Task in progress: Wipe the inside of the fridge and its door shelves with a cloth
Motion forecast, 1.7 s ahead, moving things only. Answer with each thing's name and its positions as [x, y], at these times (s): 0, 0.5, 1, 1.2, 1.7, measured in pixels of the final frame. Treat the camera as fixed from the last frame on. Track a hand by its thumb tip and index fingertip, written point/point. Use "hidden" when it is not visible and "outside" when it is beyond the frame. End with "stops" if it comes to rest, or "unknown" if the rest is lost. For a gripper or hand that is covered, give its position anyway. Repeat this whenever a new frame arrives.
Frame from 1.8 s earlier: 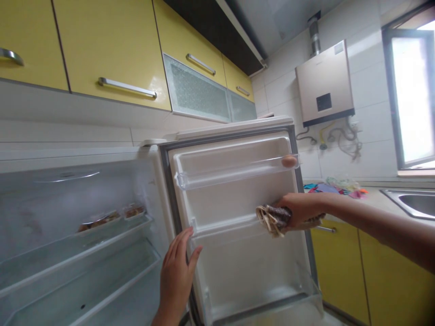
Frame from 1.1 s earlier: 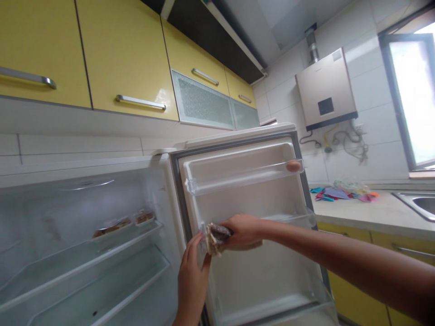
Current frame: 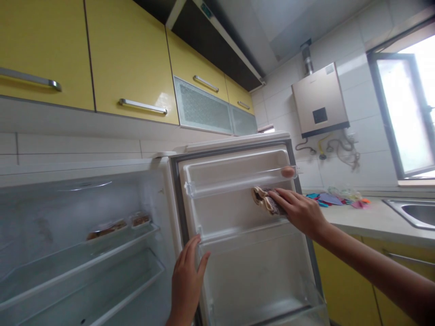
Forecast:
brown and cream patterned cloth: [269, 202] [255, 202] [208, 211] [207, 216] [254, 201]
right hand: [285, 204]/[268, 193] [249, 202]/[250, 190] [204, 221]/[201, 202] [215, 221]/[201, 213] [261, 212]/[258, 216]

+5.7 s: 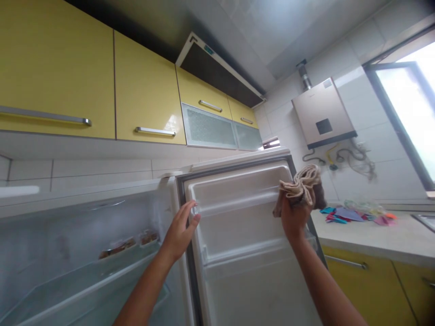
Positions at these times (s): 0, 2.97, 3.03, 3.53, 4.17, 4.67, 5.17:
brown and cream patterned cloth: hidden [301, 184] [297, 181] [216, 185] [214, 200] [247, 194] [261, 189]

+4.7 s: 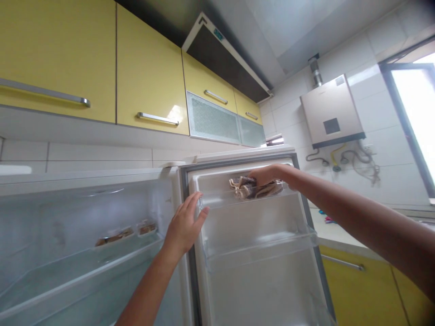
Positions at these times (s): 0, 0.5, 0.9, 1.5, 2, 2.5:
brown and cream patterned cloth: [253, 188] [267, 184] [247, 184] [227, 188] [266, 182] hidden
right hand: [257, 191]/[253, 191] [271, 189]/[265, 187] [249, 185]/[245, 182] [229, 190]/[223, 187] [266, 182]/[263, 178] unknown

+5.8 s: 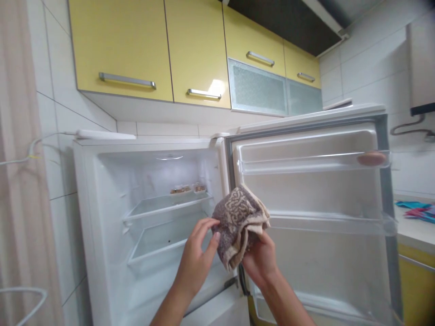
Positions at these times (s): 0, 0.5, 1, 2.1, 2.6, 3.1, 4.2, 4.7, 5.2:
brown and cream patterned cloth: [241, 222] [181, 292] [148, 286] [159, 258] [159, 272] [159, 290] [158, 285] [176, 266] [200, 263]
left hand: [218, 233]/[219, 222] [154, 317]/[187, 285] [149, 293]/[149, 281] [169, 260]/[165, 252] unknown
right hand: [247, 226]/[240, 223] [160, 315]/[169, 287] [210, 276]/[206, 274] unknown

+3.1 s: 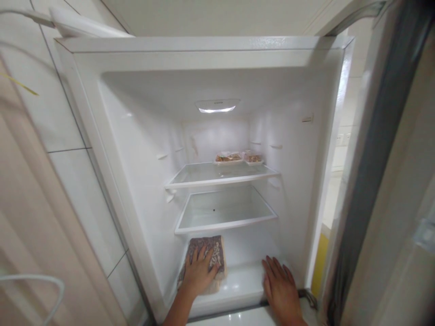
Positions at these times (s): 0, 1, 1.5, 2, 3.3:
brown and cream patterned cloth: [205, 260] [203, 253] [221, 239] [249, 245] [261, 261]
left hand: [216, 265]/[212, 249] [211, 257]/[209, 243] [232, 242]/[231, 231] [264, 250]/[257, 236] [279, 271]/[276, 253]

